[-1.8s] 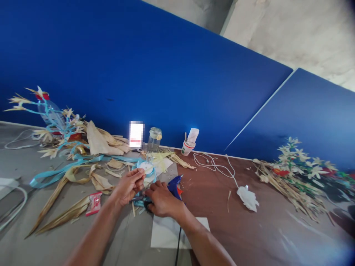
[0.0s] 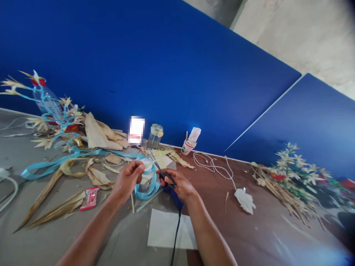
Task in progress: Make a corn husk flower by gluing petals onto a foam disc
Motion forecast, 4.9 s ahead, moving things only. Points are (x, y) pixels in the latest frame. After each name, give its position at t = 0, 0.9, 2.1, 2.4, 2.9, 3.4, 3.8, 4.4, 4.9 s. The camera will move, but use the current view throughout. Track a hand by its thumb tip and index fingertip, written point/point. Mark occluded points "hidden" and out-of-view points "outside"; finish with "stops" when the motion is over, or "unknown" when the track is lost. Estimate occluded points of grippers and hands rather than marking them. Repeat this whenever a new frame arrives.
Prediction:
black-handled scissors: (160, 171) (153, 173) (154, 173) (152, 176) (153, 175) (151, 179) stops
small corn husk petal: (142, 165) hidden (139, 165) (137, 162) stops
right hand: (163, 176)/(157, 173) (155, 182)/(150, 177) (155, 181)/(152, 178) (152, 185)/(149, 181) (153, 185)/(151, 180) (152, 190)/(149, 181) stops

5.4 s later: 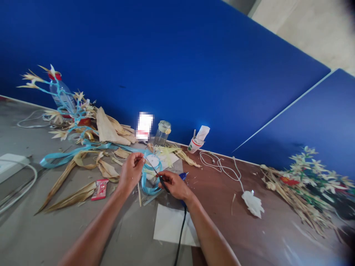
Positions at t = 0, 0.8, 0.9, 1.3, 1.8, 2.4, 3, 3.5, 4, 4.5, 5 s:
black-handled scissors: (158, 175) (161, 169) (165, 169) (168, 162) (168, 159) (156, 168) (152, 168) (152, 170) (152, 170) (153, 171) (157, 172)
small corn husk petal: (144, 157) (144, 156) (144, 157) (151, 162) (158, 167) (151, 167) (150, 169) (150, 170) (150, 170) (150, 169) (152, 163)
left hand: (145, 158)/(144, 156) (145, 158)/(143, 156) (146, 158)/(144, 156) (152, 162)/(149, 159) (160, 169)/(157, 166) (153, 161)/(147, 162) (153, 161)/(148, 164) (154, 162)/(148, 164) (154, 161)/(148, 163) (153, 161)/(148, 164) (154, 161)/(151, 161)
right hand: (159, 183)/(155, 178) (160, 180)/(159, 174) (162, 177)/(162, 171) (160, 169)/(164, 159) (161, 166)/(165, 157) (152, 177)/(154, 167) (149, 179)/(150, 169) (148, 179)/(149, 169) (148, 176)/(147, 169) (150, 175)/(150, 169) (158, 178)/(156, 171)

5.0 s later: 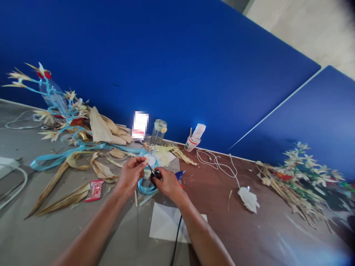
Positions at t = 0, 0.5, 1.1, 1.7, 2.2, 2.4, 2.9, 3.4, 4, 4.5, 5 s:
black-handled scissors: (153, 171) (163, 160) (163, 164) (159, 165) (160, 165) (153, 168) (147, 173) (147, 174) (156, 167) (154, 172) (149, 187)
small corn husk petal: (148, 163) (158, 166) (158, 169) (154, 169) (148, 166) (145, 164) (143, 165) (144, 166) (148, 167) (147, 160) (149, 162)
left hand: (150, 161)/(146, 160) (160, 168)/(154, 164) (159, 171)/(155, 174) (155, 163)/(151, 167) (150, 160)/(145, 163) (144, 158)/(140, 160) (143, 158)/(141, 160) (145, 158)/(141, 162) (147, 159)/(144, 162) (150, 161)/(147, 161) (152, 163)/(149, 162)
right hand: (154, 177)/(152, 171) (158, 164)/(162, 156) (157, 168)/(159, 159) (152, 167)/(157, 158) (153, 170)/(157, 161) (150, 175)/(149, 166) (144, 181)/(143, 170) (145, 181)/(143, 171) (149, 173)/(151, 166) (153, 180)/(154, 172) (152, 184)/(152, 183)

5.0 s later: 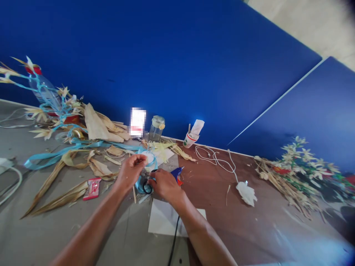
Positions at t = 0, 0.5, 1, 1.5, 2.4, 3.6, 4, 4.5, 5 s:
small corn husk petal: (146, 159) (150, 164) (151, 166) (152, 166) (154, 163) (152, 167) (155, 167) stops
left hand: (150, 160)/(146, 159) (152, 162)/(149, 160) (154, 164)/(151, 161) (156, 166)/(151, 162) (156, 165)/(152, 162) (153, 171)/(152, 168) (156, 171)/(154, 167) (156, 166)/(158, 166) (159, 170)/(156, 169)
right hand: (150, 181)/(150, 180) (154, 165)/(151, 165) (155, 167)/(153, 169) (157, 167)/(154, 168) (157, 162)/(157, 166) (160, 190)/(160, 190) (157, 166)/(155, 170) (161, 161)/(161, 165) (160, 161)/(161, 166)

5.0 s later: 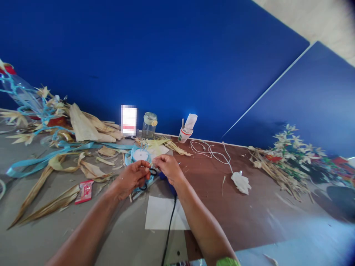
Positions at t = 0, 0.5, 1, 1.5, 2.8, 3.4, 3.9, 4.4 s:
blue hot glue gun: (169, 184) (169, 184) (169, 184) (169, 184) (167, 177) (176, 172) (180, 166) (167, 164)
small corn husk petal: (150, 166) (148, 165) (143, 162) (139, 159) (143, 161) stops
left hand: (151, 168)/(149, 167) (150, 165)/(146, 164) (145, 162)/(141, 161) (141, 160)/(138, 158) (144, 163)/(143, 160) stops
right hand: (152, 158)/(154, 163) (154, 157)/(156, 162) (150, 165)/(151, 169) (152, 173)/(153, 177) (169, 184)/(175, 176) (179, 177)/(177, 173) (180, 174)/(171, 166) (163, 170)/(161, 167)

